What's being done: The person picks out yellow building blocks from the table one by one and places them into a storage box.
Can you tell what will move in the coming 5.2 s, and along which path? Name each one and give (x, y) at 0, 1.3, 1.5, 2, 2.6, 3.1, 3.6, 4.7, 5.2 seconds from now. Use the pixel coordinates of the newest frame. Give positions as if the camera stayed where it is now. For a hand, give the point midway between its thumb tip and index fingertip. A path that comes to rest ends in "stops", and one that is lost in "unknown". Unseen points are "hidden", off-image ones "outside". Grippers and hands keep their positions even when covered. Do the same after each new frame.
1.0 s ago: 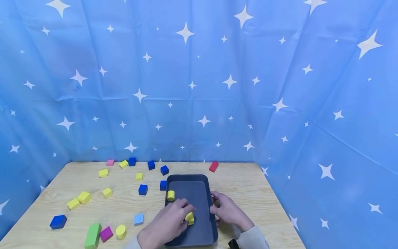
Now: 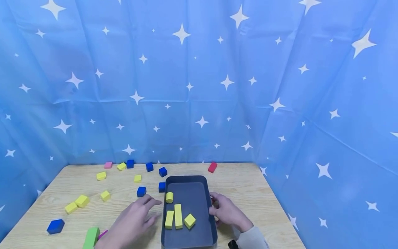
yellow cylinder block: hidden (119, 233) (119, 233) (120, 232) (124, 228) (130, 223) (144, 218) (174, 223) (178, 228)
left hand: (164, 212) (134, 236) (133, 237) (132, 235) (136, 231) (143, 226) (156, 223) (186, 228) (190, 233)

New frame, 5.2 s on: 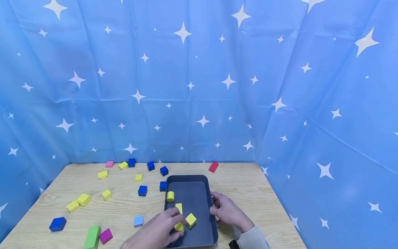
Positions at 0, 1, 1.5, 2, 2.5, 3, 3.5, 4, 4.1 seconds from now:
left hand: (191, 232) (184, 220) (168, 205) (153, 197) (139, 191) (130, 190) (127, 193) (119, 193) (118, 194)

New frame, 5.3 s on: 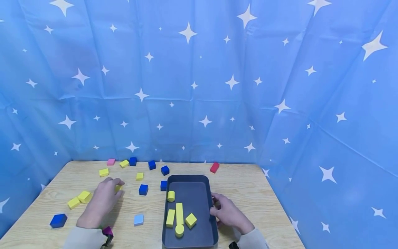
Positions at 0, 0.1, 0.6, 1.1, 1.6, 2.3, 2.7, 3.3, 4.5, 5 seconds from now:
small yellow cube block: (117, 188) (121, 188) (133, 187) (146, 187) (158, 187) (177, 193) (180, 194) stops
left hand: (127, 188) (130, 187) (143, 187) (155, 188) (168, 189) (185, 195) (188, 195) (179, 185) (150, 179) (147, 181)

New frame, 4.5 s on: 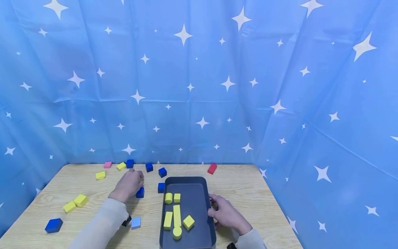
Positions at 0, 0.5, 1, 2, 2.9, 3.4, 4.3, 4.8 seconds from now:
small yellow block: hidden (138, 182) (139, 181) (158, 187) (182, 202) (188, 205) (190, 211) (190, 211)
left hand: (148, 181) (144, 183) (145, 182) (165, 188) (191, 204) (195, 208) (192, 207) (175, 203)

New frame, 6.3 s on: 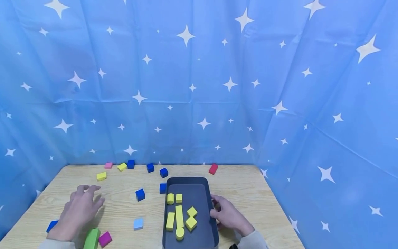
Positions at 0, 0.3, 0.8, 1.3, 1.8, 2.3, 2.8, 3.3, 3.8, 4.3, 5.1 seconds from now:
yellow cube block: (87, 202) (90, 202) (94, 202) (97, 200) (110, 199) (131, 199) (154, 204) (175, 210) (192, 221) (202, 225) (197, 233)
left hand: (105, 194) (103, 197) (100, 205) (105, 201) (119, 199) (141, 200) (164, 206) (184, 212) (203, 224) (213, 229) (190, 217)

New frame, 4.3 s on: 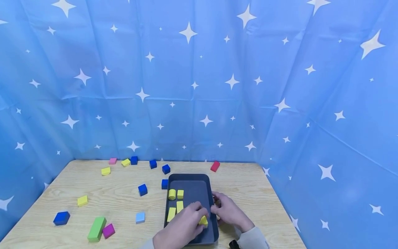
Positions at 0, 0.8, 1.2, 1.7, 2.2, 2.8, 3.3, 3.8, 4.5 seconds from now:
yellow cube block: (203, 221) (197, 229) stops
yellow rectangular block: (82, 201) (82, 201) (82, 201) (82, 201) (82, 201) (82, 201) (87, 199) (88, 200) (98, 195)
left hand: (213, 225) (191, 213) (167, 202) (140, 196) (120, 193) (99, 197) (94, 203) (93, 204) (104, 196)

